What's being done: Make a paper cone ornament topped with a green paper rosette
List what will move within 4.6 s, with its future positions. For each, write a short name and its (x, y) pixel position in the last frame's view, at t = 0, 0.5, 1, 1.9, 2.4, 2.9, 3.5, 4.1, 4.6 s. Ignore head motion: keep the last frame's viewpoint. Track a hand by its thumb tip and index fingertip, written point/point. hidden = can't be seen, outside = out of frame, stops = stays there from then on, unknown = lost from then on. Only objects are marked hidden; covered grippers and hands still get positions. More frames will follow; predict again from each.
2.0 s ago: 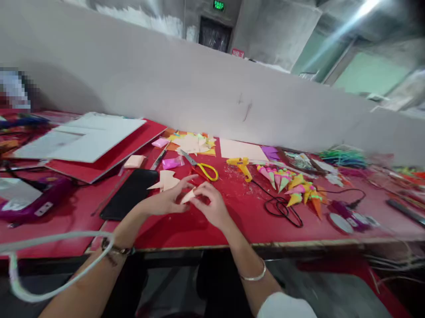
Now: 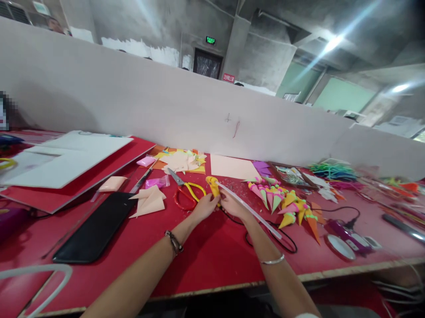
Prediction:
left hand: (219, 195)/(220, 201) (220, 196)/(217, 202) (220, 197)/(217, 202) (222, 199)/(217, 205) (207, 172)/(205, 172) (221, 154)/(222, 155) (225, 152)/(223, 160) (219, 158)/(218, 158) unknown
right hand: (218, 199)/(214, 197) (215, 174)/(221, 166) (223, 170)/(226, 169) unknown

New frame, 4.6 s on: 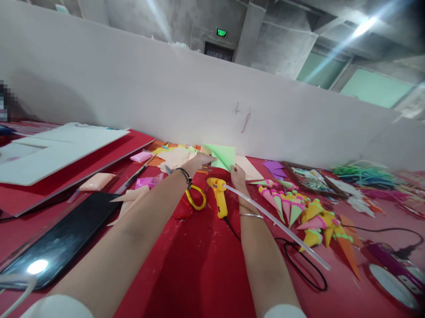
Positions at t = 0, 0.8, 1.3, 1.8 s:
light green paper sheet: (222, 156) (210, 137) (213, 143) (213, 140)
right hand: (227, 165)/(227, 163) (237, 167)/(236, 164) (229, 141)/(226, 134) (243, 149)/(237, 152)

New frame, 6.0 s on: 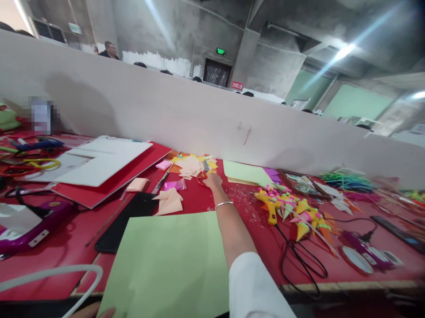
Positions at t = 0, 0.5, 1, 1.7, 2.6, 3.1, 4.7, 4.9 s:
yellow hot glue gun: (269, 205) (268, 199) (265, 196) (259, 198) stops
light green paper sheet: hidden hidden (189, 258) (189, 258) (191, 247) (203, 242) (201, 223) (189, 227)
right hand: (205, 177)/(208, 175) (262, 207)/(267, 209) (264, 203)/(267, 199) (260, 214)/(266, 209) (234, 262)/(242, 246) (246, 251)/(253, 230) (250, 221)/(251, 220) (214, 245)/(206, 245)

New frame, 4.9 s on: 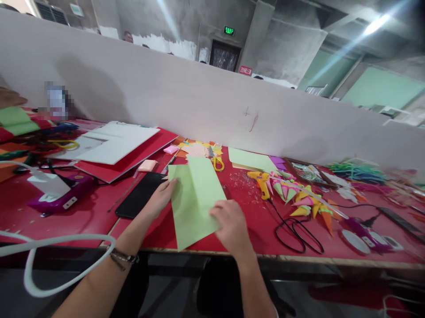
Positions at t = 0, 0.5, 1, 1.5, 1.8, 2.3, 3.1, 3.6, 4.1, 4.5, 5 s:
light green paper sheet: (196, 201) (198, 204) (214, 200) (212, 202) (213, 202) (213, 201) (192, 220) (202, 219) (203, 220) (203, 225) (208, 218)
left hand: (181, 179)/(184, 183) (189, 185)/(191, 186) (207, 178)/(208, 183) (205, 179)/(207, 186) (204, 179)/(206, 186) (202, 177)/(204, 189) (213, 187)/(195, 193) (209, 184)/(202, 191) (210, 188)/(199, 197) (212, 190)/(199, 199) (207, 190)/(200, 196)
right hand: (218, 216)/(211, 215) (180, 259)/(183, 226) (225, 198)/(226, 190) (222, 202)/(225, 195) (222, 203)/(225, 197) (222, 202)/(225, 197) (225, 187)/(224, 181) (228, 190)/(236, 205) (232, 192)/(242, 210) (234, 194)/(240, 210) (240, 192)/(252, 208)

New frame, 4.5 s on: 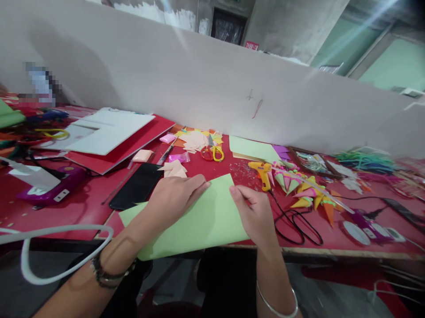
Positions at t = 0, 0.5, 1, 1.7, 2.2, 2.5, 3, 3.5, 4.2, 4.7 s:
light green paper sheet: (198, 221) (203, 214) (204, 220) (210, 201) (211, 203) (210, 201) (208, 203) (208, 203) (208, 205) (209, 212)
left hand: (207, 184)/(194, 193) (201, 184)/(195, 190) (199, 189)/(194, 194) (202, 183)/(203, 182) (210, 193)/(217, 186) (198, 220)/(211, 214) (161, 233)/(184, 232) (157, 232)/(180, 233) (162, 236)/(181, 232) (186, 238)/(181, 236)
right hand: (231, 189)/(238, 207) (238, 187)/(251, 205) (240, 192)/(242, 201) (209, 228)/(210, 205) unknown

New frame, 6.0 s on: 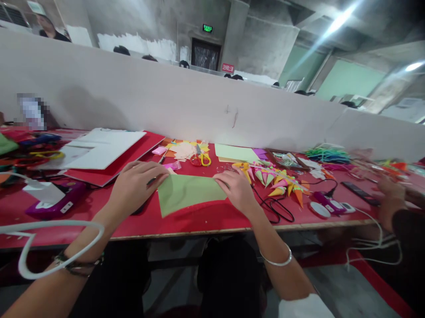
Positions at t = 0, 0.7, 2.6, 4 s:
light green paper sheet: (191, 191) (199, 207) (193, 216) (207, 185)
left hand: (168, 177)/(169, 173) (207, 180)/(203, 184) unknown
right hand: (217, 180)/(212, 181) (212, 184)/(210, 188) (228, 191)/(228, 194) (233, 178)/(231, 181)

